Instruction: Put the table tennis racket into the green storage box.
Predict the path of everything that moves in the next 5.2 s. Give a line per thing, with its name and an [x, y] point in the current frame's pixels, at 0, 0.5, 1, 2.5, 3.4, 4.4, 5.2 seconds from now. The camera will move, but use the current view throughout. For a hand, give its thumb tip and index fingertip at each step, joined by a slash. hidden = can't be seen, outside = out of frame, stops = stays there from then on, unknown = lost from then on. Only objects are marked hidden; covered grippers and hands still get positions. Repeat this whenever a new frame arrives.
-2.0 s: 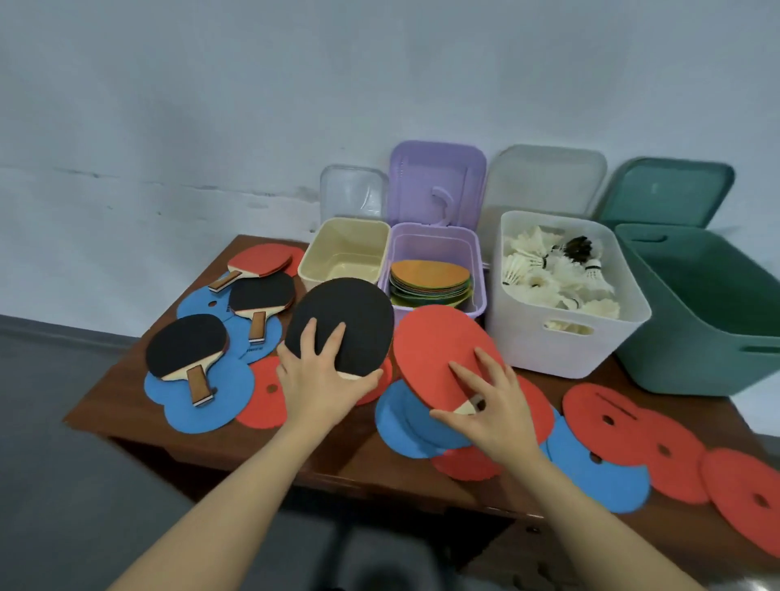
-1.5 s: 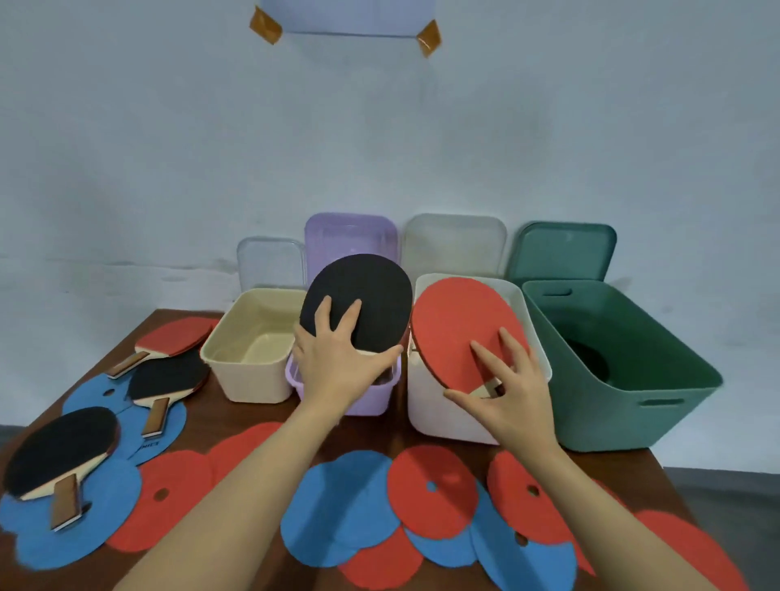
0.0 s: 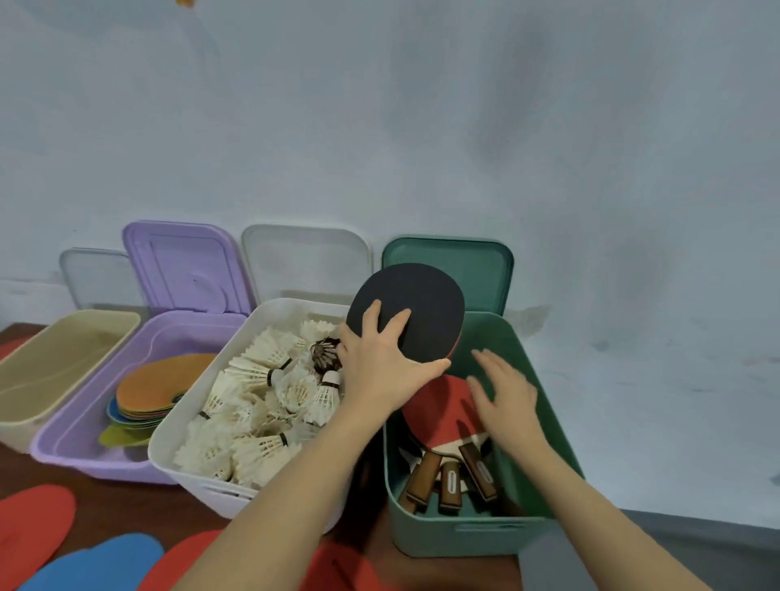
black-faced table tennis racket: [406, 319] [446, 381] [434, 410] stops
left hand: [447, 359]/[408, 307] [483, 418]/[442, 367] [423, 385]/[417, 348] outside outside outside outside
right hand: [469, 376]/[472, 348] [492, 388]/[484, 370] [461, 399]/[452, 378] [30, 414]/[57, 397] outside outside outside

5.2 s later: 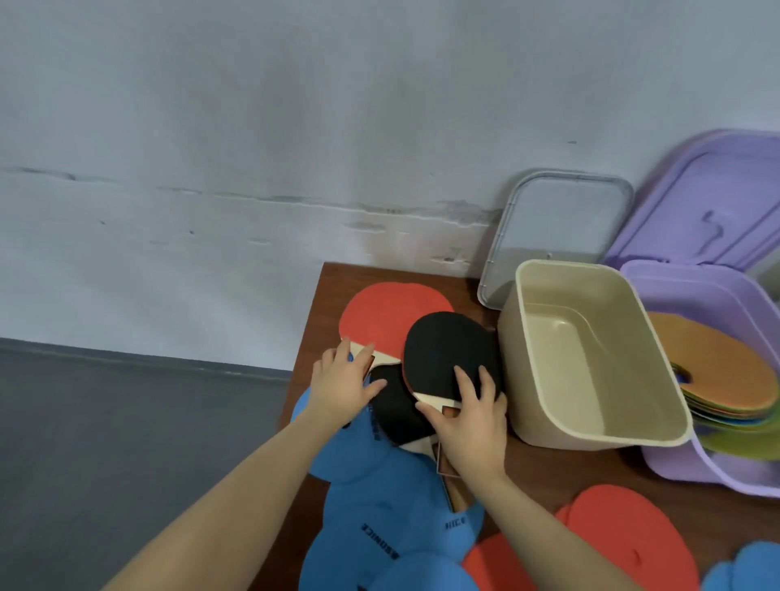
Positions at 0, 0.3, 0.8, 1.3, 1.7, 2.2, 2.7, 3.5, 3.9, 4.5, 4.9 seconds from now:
black-faced table tennis racket: [451, 363] [442, 357] [433, 350] [431, 345] [420, 338] [535, 344] [776, 391] outside outside outside outside
red-faced table tennis racket: [381, 319] [374, 323] [360, 334] [353, 334] [316, 337] [356, 334] [518, 340] outside outside outside outside
left hand: [381, 371]/[370, 336] [355, 369]/[354, 338] [367, 380]/[347, 324] [371, 375]/[355, 326] [353, 387]/[314, 336] [432, 419]/[349, 344] [602, 454]/[522, 359] outside outside outside outside
right hand: [421, 401]/[459, 364] [413, 396]/[447, 362] [404, 389]/[436, 355] [405, 383]/[433, 348] [397, 388]/[422, 339] [499, 419]/[528, 349] [697, 473]/[751, 401] outside outside outside outside

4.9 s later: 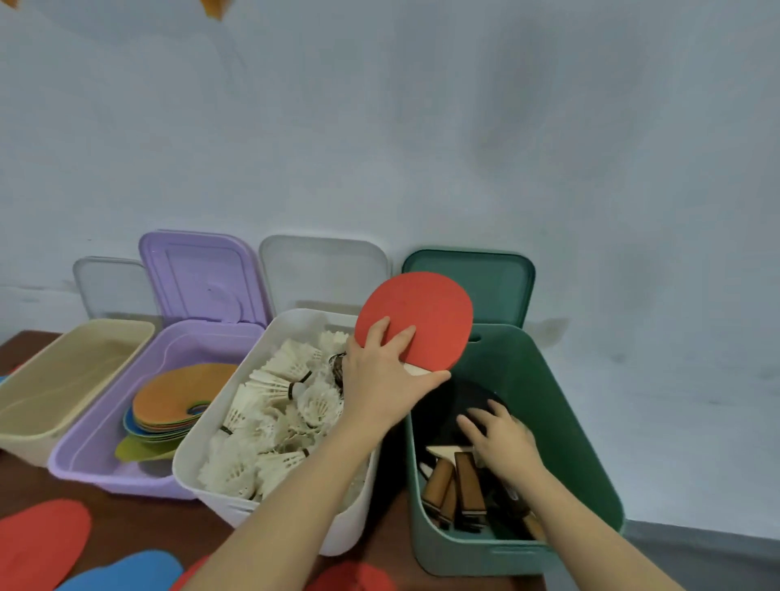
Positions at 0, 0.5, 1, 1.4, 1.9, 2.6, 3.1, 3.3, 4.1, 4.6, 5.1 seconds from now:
black-faced table tennis racket: [463, 420] [497, 433] hidden hidden hidden hidden hidden hidden hidden hidden hidden
red-faced table tennis racket: [414, 325] [472, 375] [467, 408] stops
left hand: [449, 372]/[413, 323] [500, 404]/[469, 366] [430, 389]/[427, 356] [262, 387]/[270, 369] [49, 391]/[81, 375] outside outside outside outside outside outside
right hand: [460, 416]/[468, 405] [526, 385]/[524, 362] [473, 400]/[468, 377] [318, 390]/[321, 369] [122, 391]/[149, 375] outside/[23, 372] outside outside outside outside outside/[26, 377]

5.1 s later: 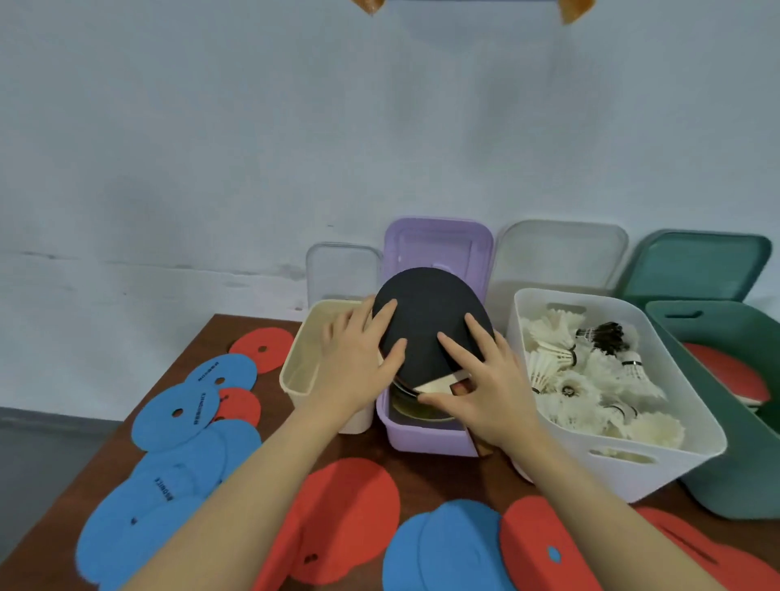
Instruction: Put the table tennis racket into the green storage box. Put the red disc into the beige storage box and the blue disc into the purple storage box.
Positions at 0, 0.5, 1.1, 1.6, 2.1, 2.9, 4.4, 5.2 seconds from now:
black-faced table tennis racket: [431, 331] [531, 293] [703, 314] [741, 359] [728, 372] [733, 376] stops
stack of red discs: [695, 554] [695, 554] [695, 554] [695, 554] [695, 554] [695, 554] outside [697, 587]
left hand: [403, 339]/[391, 297] [505, 296]/[493, 266] [686, 325]/[659, 294] [733, 363]/[706, 335] [710, 362]/[683, 336] [758, 412]/[716, 382] outside outside/[652, 532]
right hand: [423, 391]/[438, 334] [526, 339]/[538, 296] [729, 364]/[719, 317] [755, 397]/[744, 352] [734, 395]/[722, 370] outside/[763, 402] outside outside

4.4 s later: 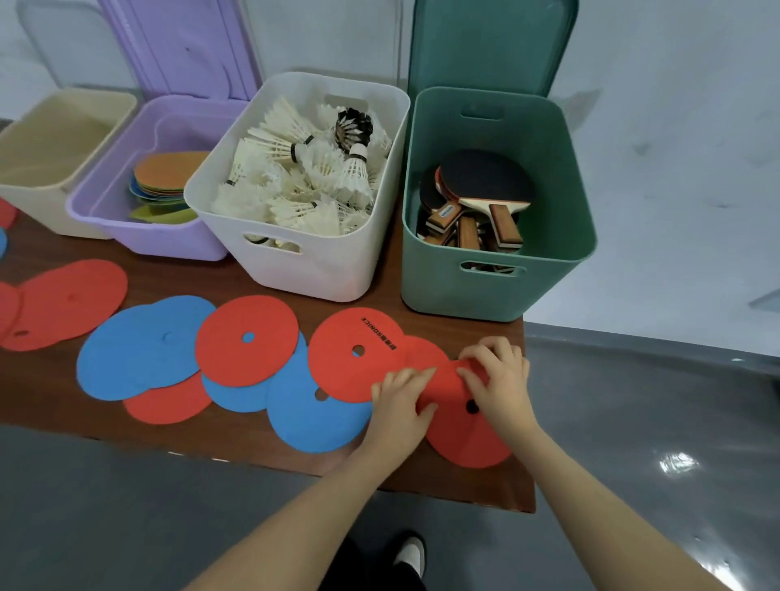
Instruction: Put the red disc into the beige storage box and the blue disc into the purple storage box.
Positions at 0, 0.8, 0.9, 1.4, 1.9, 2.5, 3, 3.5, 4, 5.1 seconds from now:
stack of red discs: [420, 384] [392, 371] [399, 374] [410, 387] [410, 383] [416, 330] [336, 245] [150, 161] [73, 138] [91, 187]
left hand: [433, 399]/[435, 362] [356, 366]/[342, 325] [363, 369]/[354, 327] [385, 385]/[380, 331] [396, 385]/[397, 310] [386, 331]/[374, 268] [287, 233]/[264, 159] [53, 126]/[50, 83] outside outside/[34, 112]
right hand: [460, 369]/[460, 359] [411, 370]/[452, 351] [419, 373]/[456, 355] [410, 381]/[459, 357] [432, 375]/[435, 346] [447, 326]/[452, 285] [357, 224]/[358, 169] [109, 119]/[107, 73] [27, 87]/[23, 52] [80, 143]/[86, 130]

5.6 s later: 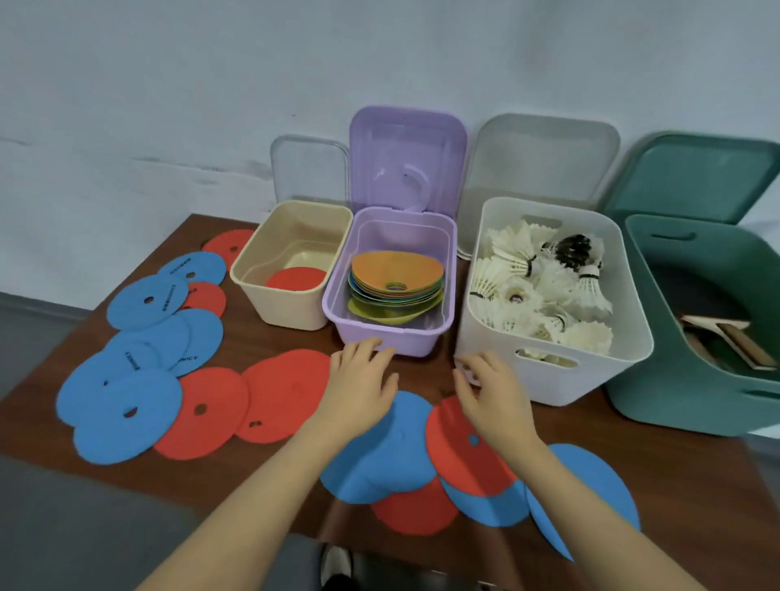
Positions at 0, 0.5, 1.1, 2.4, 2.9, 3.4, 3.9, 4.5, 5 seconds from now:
red disc stacked on blue discs: [469, 445] [472, 442] [502, 453] [488, 465] [478, 473] [487, 471] [439, 406] [302, 245] [284, 278]
left hand: [394, 374]/[392, 350] [444, 452]/[434, 404] [469, 450]/[480, 408] [462, 470]/[457, 419] [467, 473]/[465, 419] [478, 480]/[484, 411] [427, 418]/[416, 343] [296, 255]/[280, 195] [283, 250]/[286, 224]
right hand: [457, 371]/[454, 360] [483, 451]/[530, 425] [546, 475]/[550, 448] [509, 482]/[542, 447] [497, 485]/[534, 453] [521, 478]/[543, 435] [474, 405]/[486, 357] [331, 238]/[336, 197] [319, 257]/[332, 241]

